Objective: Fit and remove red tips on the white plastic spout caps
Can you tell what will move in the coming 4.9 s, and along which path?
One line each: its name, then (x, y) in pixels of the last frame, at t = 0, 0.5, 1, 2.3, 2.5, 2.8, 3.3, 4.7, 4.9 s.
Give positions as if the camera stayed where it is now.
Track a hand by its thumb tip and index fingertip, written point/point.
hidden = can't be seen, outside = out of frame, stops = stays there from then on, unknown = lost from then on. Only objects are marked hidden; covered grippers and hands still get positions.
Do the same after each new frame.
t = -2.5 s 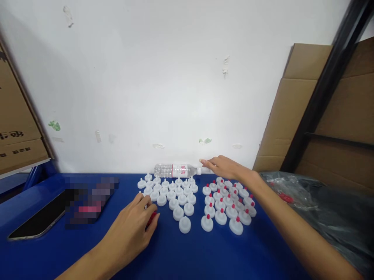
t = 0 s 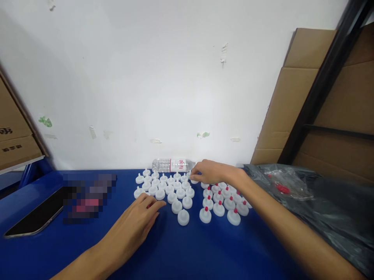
white spout cap: (190, 182) (187, 182) (172, 200) (180, 232) (180, 231) (196, 212) (208, 201) (218, 230) (217, 224)
small red tip: hidden hidden (161, 202) (169, 225) (170, 229) (187, 212) (202, 195) (216, 221) hidden
left hand: (155, 210)/(168, 207) (162, 205)/(168, 201) (164, 203)/(160, 198) (169, 229)/(170, 247) (171, 231)/(175, 240) (163, 220)/(172, 221) (161, 211)/(166, 186) (150, 210)/(156, 209) (150, 210)/(157, 206)

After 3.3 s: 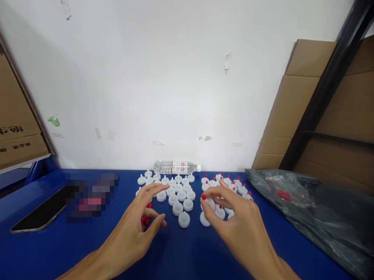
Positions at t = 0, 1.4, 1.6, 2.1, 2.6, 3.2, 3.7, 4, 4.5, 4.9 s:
white spout cap: (210, 204) (218, 233) (217, 227) hidden hidden hidden hidden hidden (217, 227) (217, 227)
white spout cap: (184, 220) (184, 220) (184, 220) (184, 220) (182, 221) (181, 227) (183, 227) (183, 232) (181, 237) (201, 208)
small red tip: (203, 198) (217, 224) hidden hidden hidden hidden hidden hidden (219, 220) (219, 220)
small red tip: hidden hidden hidden hidden hidden (173, 225) (172, 227) (173, 230) (173, 234) (191, 200)
left hand: (163, 212)/(169, 187) (152, 211)/(158, 210) (152, 211)/(159, 207) (152, 212)/(160, 211) (165, 212)/(172, 211) (173, 226)/(179, 224) (173, 229)/(180, 226) (172, 229)/(175, 237) (169, 234)/(172, 248) (160, 212)/(173, 204)
right hand: (208, 200)/(206, 200) (219, 225)/(219, 231) (218, 217)/(217, 219) (186, 240)/(180, 227) (182, 249)/(175, 226) (181, 245)/(179, 238) (184, 242)/(181, 240) (182, 247)/(181, 244) (179, 247)/(179, 249) (192, 217)/(190, 208)

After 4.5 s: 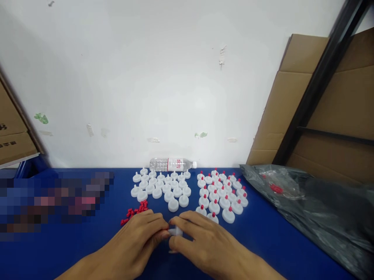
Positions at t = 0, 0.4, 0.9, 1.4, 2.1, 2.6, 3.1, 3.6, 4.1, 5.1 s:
white spout cap: (176, 233) (195, 204) (205, 181) (210, 169) hidden hidden hidden hidden hidden hidden
white spout cap: (183, 201) (183, 201) (183, 201) (183, 201) (183, 201) (183, 202) (174, 208) (170, 205) (200, 195) (239, 182)
small red tip: (167, 230) (185, 197) (204, 160) (204, 164) hidden hidden hidden hidden hidden hidden
small red tip: hidden hidden hidden hidden hidden (158, 203) (167, 212) (162, 208) (194, 193) (231, 177)
left hand: (163, 231)/(167, 244) (155, 209)/(168, 201) (148, 209)/(148, 216) (149, 207)/(150, 214) (159, 209)/(162, 211) (156, 204)/(165, 200) (161, 213)/(171, 210) (160, 208)/(166, 206) (153, 206)/(158, 220) (155, 213)/(170, 212)
right hand: (173, 243)/(173, 244) (186, 213)/(184, 204) (204, 162)/(206, 173) (204, 172)/(207, 169) (194, 168)/(194, 172) (184, 198)/(184, 198) (175, 209)/(171, 210) (173, 213)/(155, 198) (166, 216)/(151, 203) (235, 175)/(238, 176)

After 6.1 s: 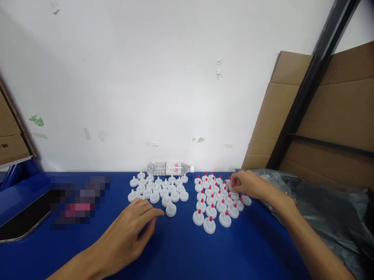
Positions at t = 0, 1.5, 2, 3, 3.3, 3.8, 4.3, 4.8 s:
white spout cap: (171, 210) (172, 212) (175, 226) (170, 225) (176, 215) (170, 224) (171, 224) (169, 234)
small red tip: hidden hidden hidden (157, 211) (158, 214) (160, 218) (159, 219) (159, 228)
left hand: (153, 217)/(167, 217) (161, 238)/(174, 212) (147, 205)/(151, 209) (157, 213)/(167, 207) (163, 215)/(164, 214) (164, 221)/(162, 220) (163, 224)/(164, 223) (163, 226)/(158, 248)
right hand: (230, 189)/(232, 186) (235, 163)/(239, 170) (175, 227)/(179, 214) (174, 232)/(169, 223) (177, 223)/(175, 216) (168, 232)/(169, 218) (165, 236)/(167, 219) (164, 245)/(166, 228)

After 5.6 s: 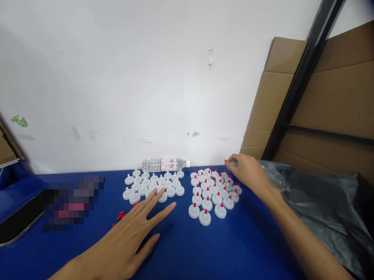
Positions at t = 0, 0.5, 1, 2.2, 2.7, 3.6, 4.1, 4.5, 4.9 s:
white spout cap: (162, 197) (162, 197) (161, 201) (171, 198) (169, 201) (166, 212) (163, 214) (161, 215) (229, 161)
small red tip: hidden hidden hidden hidden (138, 208) (147, 210) (153, 211) (155, 212) (221, 155)
left hand: (156, 230)/(171, 206) (155, 231)/(171, 208) (153, 231)/(169, 211) (142, 201)/(147, 201) (136, 208)/(135, 210) (150, 213)/(162, 208) (144, 214)/(157, 211) (148, 217)/(153, 221) (137, 199)/(137, 204)

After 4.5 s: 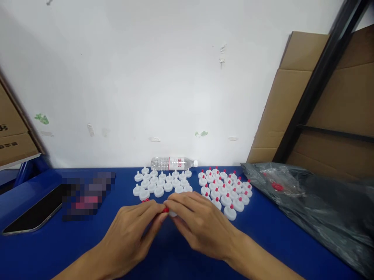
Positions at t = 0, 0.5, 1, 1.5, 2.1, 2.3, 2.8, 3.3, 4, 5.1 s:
white spout cap: (172, 212) (240, 162) (245, 168) (244, 171) hidden hidden hidden hidden hidden hidden
white spout cap: (188, 189) (188, 189) (188, 189) (188, 189) (188, 189) (188, 189) (188, 192) (189, 200) (178, 208) (177, 214)
small red tip: (166, 209) (232, 155) (243, 162) hidden hidden hidden hidden hidden hidden hidden
left hand: (160, 214)/(165, 218) (147, 196)/(147, 200) (138, 199)/(132, 198) (144, 200)/(141, 210) (147, 204)/(146, 215) (145, 204)/(146, 214) (144, 202)/(146, 210) (152, 194)/(159, 192) (166, 203)/(171, 204) (163, 209)/(169, 217)
right hand: (175, 215)/(165, 207) (231, 158)/(229, 159) (241, 165)/(243, 165) (241, 167)/(245, 168) (191, 195)/(186, 183) (191, 196)/(185, 188) (190, 197)/(183, 197) (184, 206)/(181, 201) (180, 216)/(171, 204) (177, 220)/(172, 217)

